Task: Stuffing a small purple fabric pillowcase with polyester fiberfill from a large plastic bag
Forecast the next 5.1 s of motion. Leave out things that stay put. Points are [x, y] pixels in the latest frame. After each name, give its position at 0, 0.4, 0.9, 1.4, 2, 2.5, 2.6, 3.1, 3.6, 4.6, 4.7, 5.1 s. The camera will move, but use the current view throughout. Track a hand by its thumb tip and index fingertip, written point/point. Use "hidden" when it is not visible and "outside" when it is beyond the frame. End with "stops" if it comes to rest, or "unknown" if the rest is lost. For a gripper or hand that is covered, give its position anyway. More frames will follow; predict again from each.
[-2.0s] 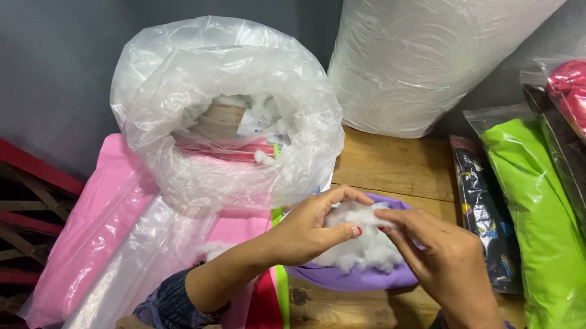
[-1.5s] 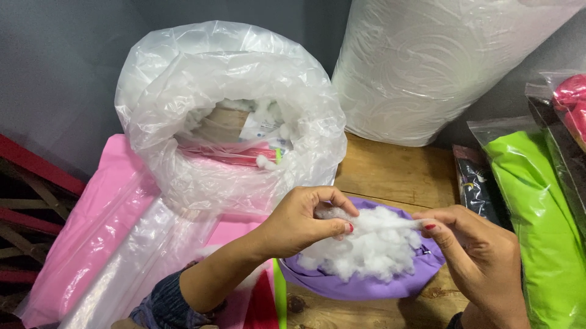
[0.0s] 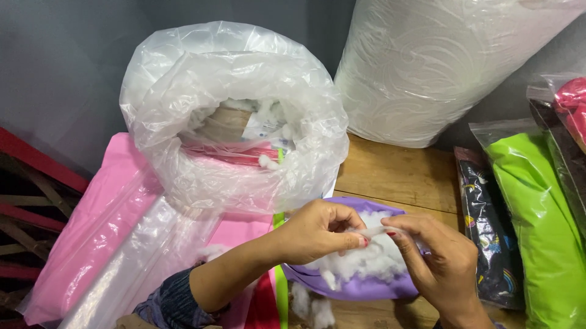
wispy white fiberfill tuft: [374, 231] [393, 227] [370, 218] [434, 222] [458, 246] hidden hidden hidden hidden hidden hidden hidden
small white fiberfill scraps: [313, 307] [313, 307] [313, 307] [313, 307] [313, 307] [313, 307] [313, 307] [310, 307] [364, 269] hidden hidden hidden
left hand: [366, 243]/[363, 243] [357, 237]/[355, 239] [364, 226]/[363, 225] [350, 221]/[356, 188] [349, 240]/[359, 236] [341, 279]/[354, 257] [342, 279]/[353, 256] [307, 324]/[303, 300] [336, 273]/[331, 287] [312, 228]/[318, 207] [304, 233]/[308, 208] [319, 249]/[321, 248]
right hand: [393, 230]/[387, 226] [450, 222]/[449, 216] [392, 254]/[390, 250] [455, 237]/[464, 229] [475, 260]/[483, 252] [360, 274]/[352, 241] [368, 275]/[360, 243] [330, 328]/[330, 316] [403, 286]/[399, 280] [364, 271]/[359, 232] [340, 265]/[338, 226] [338, 259]/[330, 230]

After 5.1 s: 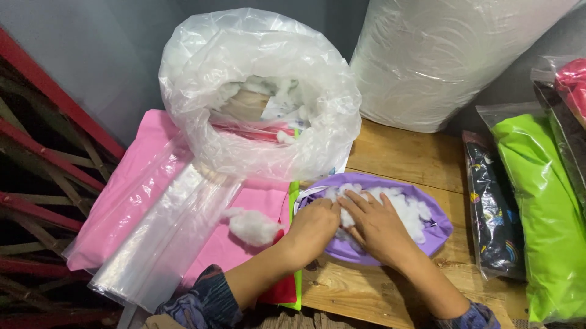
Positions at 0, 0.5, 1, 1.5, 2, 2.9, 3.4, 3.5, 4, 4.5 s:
large white fiberfill clump: [254, 228] [264, 231] [322, 199] [359, 200] [369, 173] [375, 171] [377, 171] [384, 171] [364, 176] [366, 163]
left hand: [331, 216]/[332, 216] [266, 247]/[267, 204] [310, 195]/[306, 189] [368, 172]/[370, 186] [372, 178]/[379, 165] [365, 164]/[375, 163] [371, 190]/[374, 141] [370, 191]/[379, 145] [375, 186]/[373, 168] [361, 157]/[352, 130]
right hand: [348, 226]/[341, 201] [288, 245]/[278, 224] [339, 199]/[334, 181] [381, 188]/[377, 178] [408, 169]/[406, 161] [381, 194]/[401, 141] [395, 180]/[410, 140] [406, 177]/[423, 137] [389, 186]/[402, 148] [404, 173]/[399, 166]

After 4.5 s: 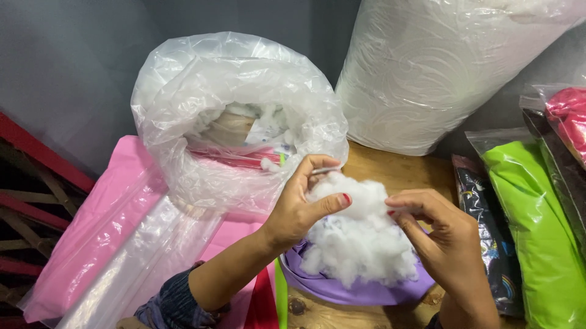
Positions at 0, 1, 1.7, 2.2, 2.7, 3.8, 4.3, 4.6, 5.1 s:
large white fiberfill clump: [353, 201] [357, 214] [350, 201] [364, 214] [341, 204] [343, 208] [351, 227] [362, 227] [336, 207]
left hand: [347, 199]/[338, 167] [359, 219]/[350, 206] [351, 211]/[336, 195] [356, 232]/[355, 209] [334, 211]/[336, 197] [343, 215]/[333, 204] [358, 221]/[357, 201] [352, 239]/[357, 219] [322, 221]/[341, 198]
right hand: [394, 215]/[388, 207] [370, 235]/[375, 208] [496, 207]/[488, 206] [392, 217]/[385, 213] [523, 213]/[530, 202] [506, 218]/[509, 212] [377, 246]/[370, 240] [406, 239]/[403, 236] [538, 278]/[533, 262]

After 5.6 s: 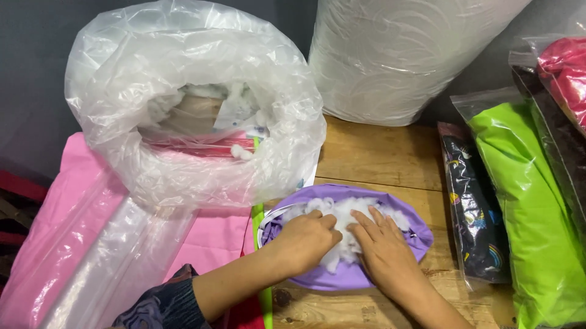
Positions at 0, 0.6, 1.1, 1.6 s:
large white fiberfill clump: [343, 224] [333, 226] [336, 217] [353, 212]
left hand: [319, 246]/[330, 242] [316, 237]/[347, 197] [332, 223]/[335, 196] [336, 209]/[327, 200]
right hand: [360, 251]/[350, 229] [354, 249]/[351, 208] [367, 243]/[365, 184] [389, 209]/[387, 184]

